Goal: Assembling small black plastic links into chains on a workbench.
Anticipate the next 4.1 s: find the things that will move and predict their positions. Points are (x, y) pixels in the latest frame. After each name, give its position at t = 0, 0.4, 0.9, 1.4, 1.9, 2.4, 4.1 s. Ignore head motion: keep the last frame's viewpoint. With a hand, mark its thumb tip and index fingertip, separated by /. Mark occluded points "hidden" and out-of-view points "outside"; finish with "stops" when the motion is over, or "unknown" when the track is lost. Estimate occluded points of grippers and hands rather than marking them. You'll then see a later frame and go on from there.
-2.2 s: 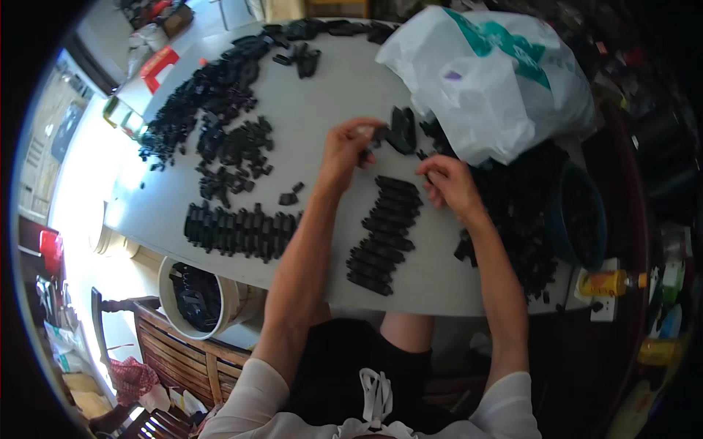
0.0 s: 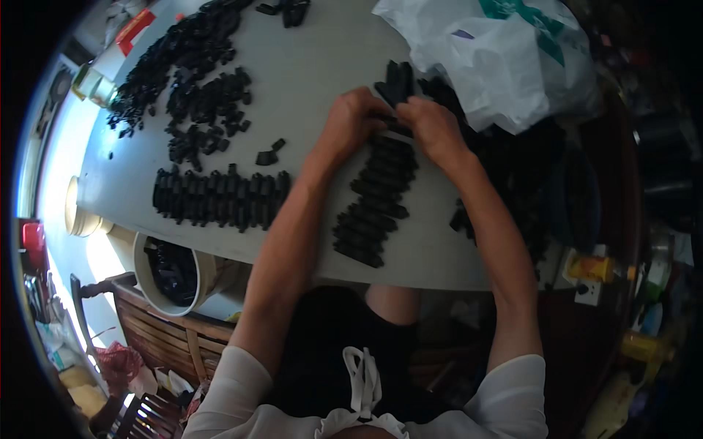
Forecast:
long black plastic link: (394, 126) (410, 135) (402, 124) (410, 129) (409, 129) (397, 125) (408, 141)
long black plastic link: (386, 93) (386, 93) (386, 93) (386, 93) (386, 93) (386, 93) (410, 104)
small black plastic clip: hidden hidden hidden (470, 210) (468, 199) (403, 120) hidden
left hand: (380, 126)/(388, 112) (393, 131)/(401, 116) (391, 130)/(398, 113) (397, 132)/(401, 115) (395, 133)/(399, 113) (396, 135)/(396, 115) (374, 113)/(393, 102)
right hand: (404, 115)/(410, 120) (422, 126)/(429, 127) (418, 125)/(419, 124) (475, 209)/(483, 209) (467, 209)/(476, 209) (403, 126)/(406, 127) (445, 129)/(448, 129)

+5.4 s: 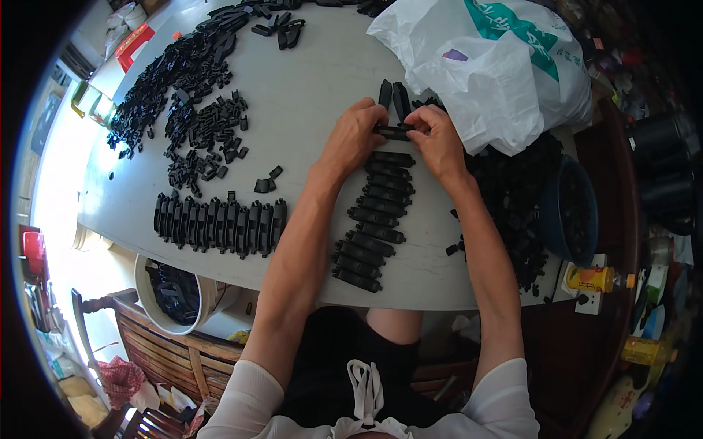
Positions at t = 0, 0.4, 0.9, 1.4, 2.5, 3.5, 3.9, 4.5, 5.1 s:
right hand: (407, 132)/(407, 123) (405, 136)/(404, 126) (402, 137)/(407, 134) (407, 138)/(414, 134) (455, 244)/(451, 241) (393, 129)/(396, 126) (390, 126)/(394, 125) (394, 129)/(401, 125) (401, 138)/(409, 136)

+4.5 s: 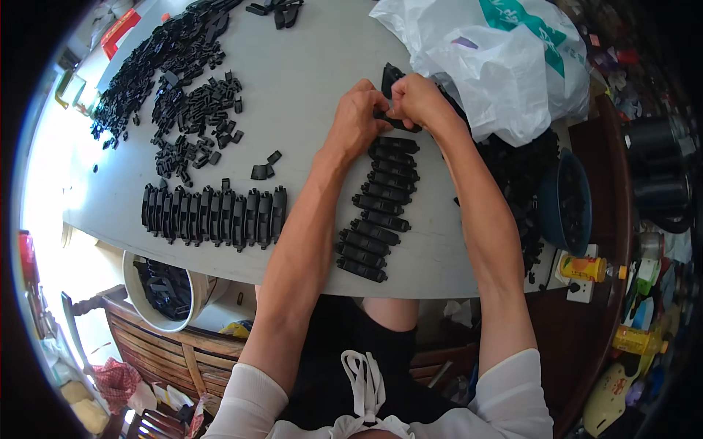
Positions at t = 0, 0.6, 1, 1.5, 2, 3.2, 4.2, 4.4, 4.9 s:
long black plastic link: (398, 122) (395, 126) (396, 126) (390, 133) stops
long black plastic link: (394, 75) (394, 75) (394, 75) (394, 75) (413, 102) (391, 112) (390, 114) stops
left hand: (384, 128)/(382, 112) (383, 132)/(381, 117) (381, 131)/(380, 114) (365, 133)/(372, 120) (386, 91)/(403, 88) (370, 118)/(370, 102) (372, 120)/(372, 109) stops
right hand: (393, 117)/(401, 114) (400, 127)/(408, 125) (406, 125)/(409, 121) (433, 124)/(444, 123) (425, 119)/(431, 116) (394, 105)/(397, 105) (405, 118)/(409, 112) (397, 111)/(403, 108) (399, 105)/(396, 103)

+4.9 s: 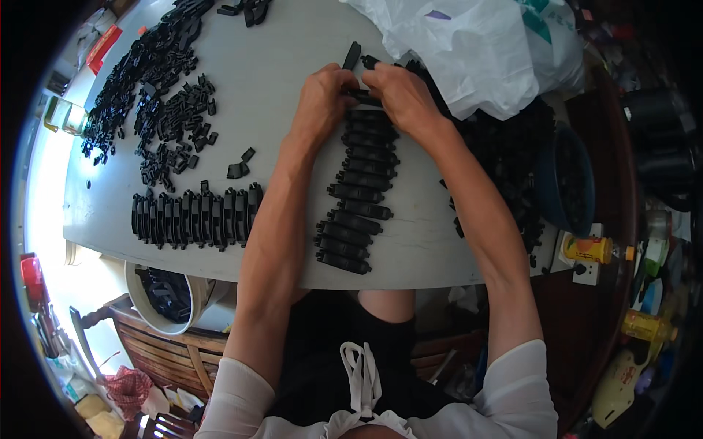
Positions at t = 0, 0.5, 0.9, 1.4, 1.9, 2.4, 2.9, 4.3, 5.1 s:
long black plastic link: (351, 57) (351, 57) (351, 57) (351, 57) (351, 57) (351, 57) (351, 57) (344, 65) (361, 81)
left hand: (351, 102)/(354, 87) (353, 100)/(353, 85) (353, 102)/(353, 85) (355, 103)/(355, 87) (357, 101)/(355, 88) (359, 105)/(357, 85) (358, 106)/(357, 88) (330, 73)/(328, 61) (350, 91)/(354, 74)
right hand: (376, 83)/(373, 82) (467, 223)/(472, 218) (465, 215)/(469, 207) (373, 90)/(378, 91) (360, 86)/(365, 88) (372, 87)/(376, 90) (372, 93)/(375, 86) (378, 87)/(382, 80) (369, 86)/(370, 74)

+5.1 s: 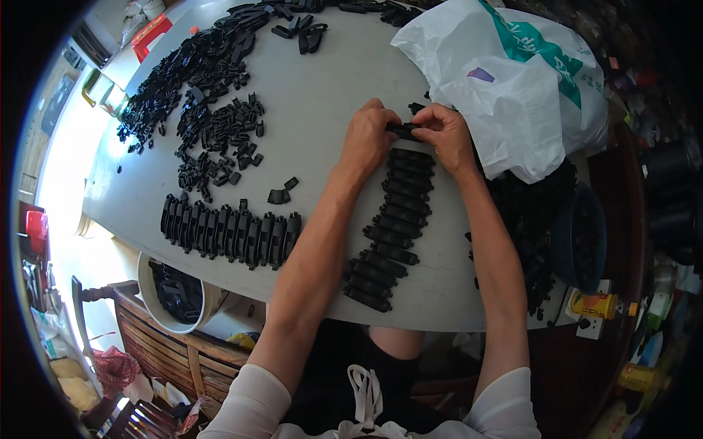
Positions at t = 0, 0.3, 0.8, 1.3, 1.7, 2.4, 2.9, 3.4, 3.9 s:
right hand: (409, 134)/(412, 123) (411, 135)/(413, 123) (414, 131)/(418, 124) (412, 122)/(418, 119) (468, 216)/(473, 212) (479, 280)/(486, 273) (418, 143)/(422, 147) (399, 124)/(407, 129) (402, 127)/(414, 130)

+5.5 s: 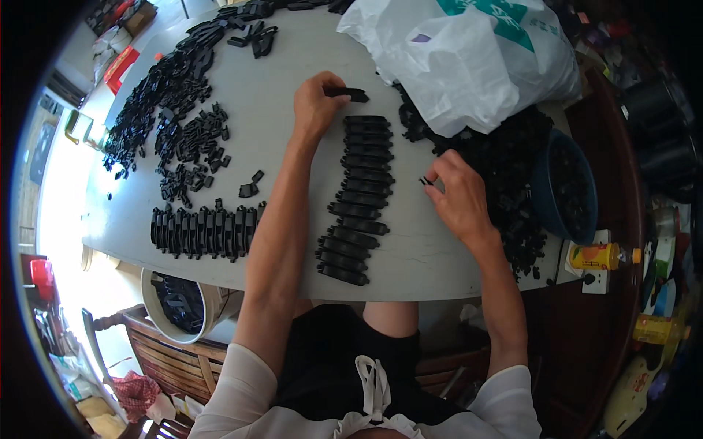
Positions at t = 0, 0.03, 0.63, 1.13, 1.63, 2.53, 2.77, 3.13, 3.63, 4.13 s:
long black plastic link: (345, 94) (348, 96) (360, 104) (363, 106) (360, 106) (359, 103) (361, 102) (359, 101) (351, 103) (359, 103)
small black plastic clip: (425, 181) (421, 174) (369, 93) hidden hidden hidden hidden hidden hidden hidden
small black plastic clip: hidden hidden hidden hidden hidden (469, 234) (470, 230) (461, 208) (354, 107) hidden
left hand: (347, 101)/(342, 87) (346, 104)/(342, 91) (352, 111)/(350, 97) stops
right hand: (430, 185)/(435, 178) (426, 180)/(432, 174) (374, 96)/(371, 89) (374, 99)/(371, 96) (365, 96)/(372, 95) (469, 238)/(474, 230) (471, 232)/(476, 230) (463, 207)/(467, 201) (361, 103)/(354, 107) (354, 92)/(364, 91)

